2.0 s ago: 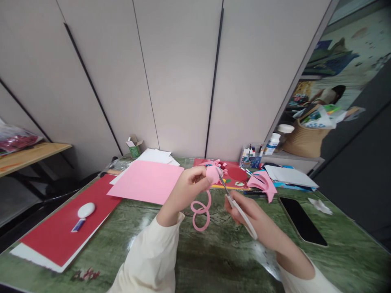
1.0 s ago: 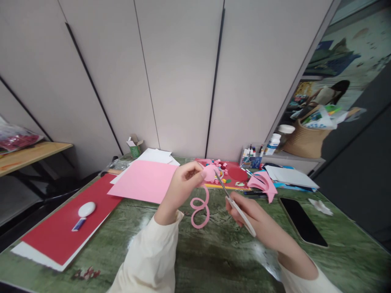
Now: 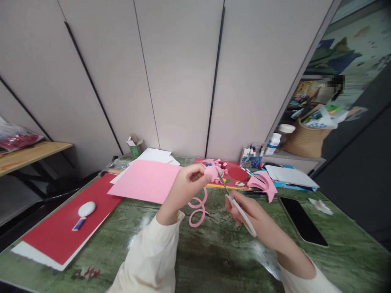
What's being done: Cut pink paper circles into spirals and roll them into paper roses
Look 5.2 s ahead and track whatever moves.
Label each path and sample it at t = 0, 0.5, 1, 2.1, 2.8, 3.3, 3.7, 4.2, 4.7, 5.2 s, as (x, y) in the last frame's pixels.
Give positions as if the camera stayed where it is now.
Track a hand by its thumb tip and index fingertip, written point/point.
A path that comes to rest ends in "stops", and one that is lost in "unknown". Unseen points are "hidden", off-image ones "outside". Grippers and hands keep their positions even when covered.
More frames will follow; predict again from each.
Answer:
left hand: (213, 175)/(208, 182) (207, 171)/(202, 177) (207, 170)/(205, 175) (210, 175)/(206, 180) (205, 173)/(202, 178) (210, 174)/(206, 179) (205, 172)/(203, 176) stops
right hand: (229, 205)/(231, 214) (228, 205)/(232, 215) (228, 204)/(233, 215) (228, 206)/(232, 215) (227, 207)/(230, 215) (228, 206)/(232, 215) (228, 208)/(233, 216) (229, 209)/(236, 219) (231, 211)/(241, 219) (237, 224)/(241, 223)

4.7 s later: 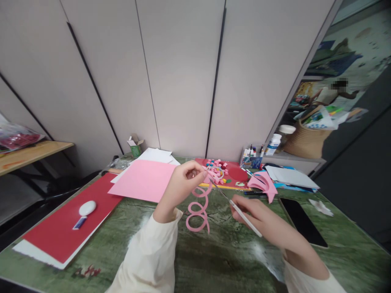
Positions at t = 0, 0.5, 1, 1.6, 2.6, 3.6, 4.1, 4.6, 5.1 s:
pink paper spiral: (200, 203) (200, 203) (208, 204) (212, 226) (210, 228) (215, 221) (210, 227) (202, 214) (205, 215)
white-handled scissors: (235, 208) (234, 209) (249, 204) (255, 213) stops
left hand: (206, 173)/(205, 177) (205, 170)/(204, 176) (207, 170)/(207, 173) (210, 218)/(213, 215) (212, 224)/(210, 220) (206, 212)/(208, 213) (207, 228)/(209, 221) (195, 220)/(199, 213) (200, 226)/(206, 211)
right hand: (231, 211)/(241, 219) (237, 225)/(241, 224) (247, 204)/(252, 207) (230, 211)/(226, 219) (221, 218)/(217, 218) (220, 218)/(222, 215) (219, 225)/(218, 220) (223, 225)/(219, 224) (225, 220)/(223, 217)

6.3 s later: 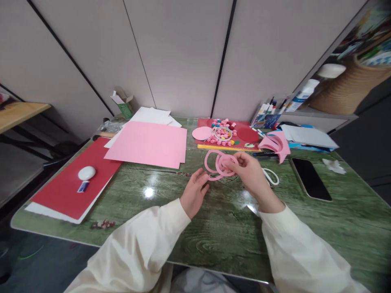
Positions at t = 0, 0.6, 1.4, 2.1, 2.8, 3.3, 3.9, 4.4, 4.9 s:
pink paper spiral: (222, 164) (230, 180) (222, 183) (224, 186) (268, 178) (267, 169) hidden hidden (273, 173)
stack of pink paper sheets: (150, 144) (150, 144) (150, 144) (150, 144) (152, 142) (142, 128) (229, 181) (242, 178) (241, 199)
left hand: (206, 175)/(203, 170) (223, 179)/(224, 180) (218, 177)/(221, 177) (223, 187)/(222, 177) (144, 152)/(144, 153) (149, 148)/(147, 147) (190, 189)/(189, 177) (185, 182)/(180, 164) (188, 205)/(178, 186)
right hand: (225, 163)/(232, 164) (233, 175)/(240, 178) (226, 183)/(225, 176) (228, 184)/(228, 185) (269, 177)/(268, 178) (275, 164)/(276, 162) (270, 176)/(263, 166) (290, 190)/(282, 177) unknown

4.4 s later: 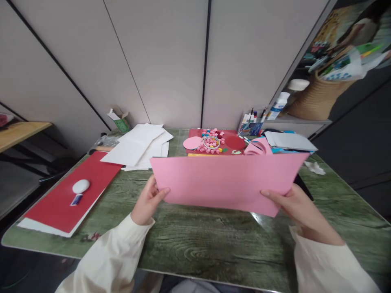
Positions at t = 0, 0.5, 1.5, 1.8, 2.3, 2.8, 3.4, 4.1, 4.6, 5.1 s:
pink paper spiral: hidden (248, 176) (247, 177) (247, 177) (258, 160) (229, 166) (210, 185) (209, 194) stops
stack of pink paper sheets: (223, 182) (223, 203) (187, 202) (198, 202) (208, 200) (211, 200) stops
left hand: (169, 188)/(166, 173) (173, 210)/(165, 193) (156, 198)/(156, 190) (166, 198)/(167, 190) (178, 197)/(179, 190) (176, 193)/(174, 184) (198, 200)/(204, 191) (211, 217)/(212, 198) (212, 220)/(212, 203) (206, 217)/(213, 202)

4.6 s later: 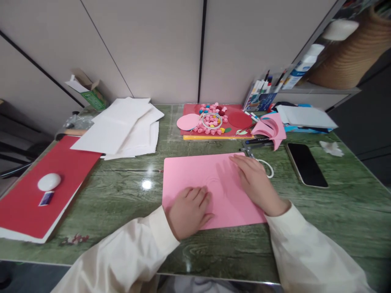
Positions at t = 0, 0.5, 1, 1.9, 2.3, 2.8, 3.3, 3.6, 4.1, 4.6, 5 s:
left hand: (214, 217)/(213, 196) (206, 213)/(214, 195) (210, 214)/(213, 193) (214, 222)/(214, 196) (220, 218)/(216, 194) (221, 226)/(219, 198) (223, 229)/(221, 200) (223, 232)/(223, 201) (227, 238)/(227, 200) (225, 232)/(225, 198) (222, 228)/(224, 198)
right hand: (241, 171)/(229, 158) (239, 171)/(230, 160) (222, 189)/(221, 166) (233, 182)/(216, 181) (235, 180)/(218, 176) (231, 184)/(215, 181) (229, 185)/(214, 184) (229, 186)/(215, 183) (231, 183)/(216, 178) (236, 180)/(223, 169) (239, 178)/(228, 167)

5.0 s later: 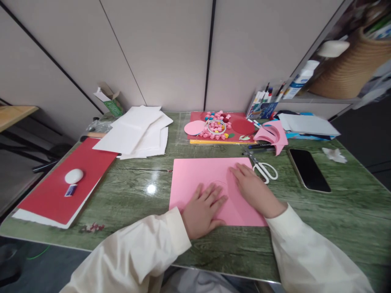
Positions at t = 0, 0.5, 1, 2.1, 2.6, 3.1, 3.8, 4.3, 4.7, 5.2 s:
bunch of pink paper offcuts: (272, 134) (272, 134) (272, 134) (274, 130) (278, 128) (321, 111) (277, 130) stops
thin white tape roll: (216, 127) (216, 127) (216, 127) (216, 127) (216, 127) (216, 127) (217, 127) (213, 128) (212, 173) (221, 188)
left hand: (225, 224)/(227, 196) (194, 179)/(192, 167) (182, 167)/(187, 164) (185, 173)/(187, 164) (184, 173)/(186, 165) (184, 173)/(187, 164) (184, 173)/(187, 164) (184, 172)/(186, 160) (210, 172)/(216, 180) (219, 197)/(210, 206)
right hand: (242, 179)/(231, 169) (253, 172)/(251, 163) (258, 171)/(256, 166) (261, 147)/(262, 138) (282, 132)/(288, 130) (311, 120)/(313, 117) (224, 135)/(222, 133) (225, 142)/(218, 141) (230, 182)/(216, 183) (233, 183)/(227, 175)

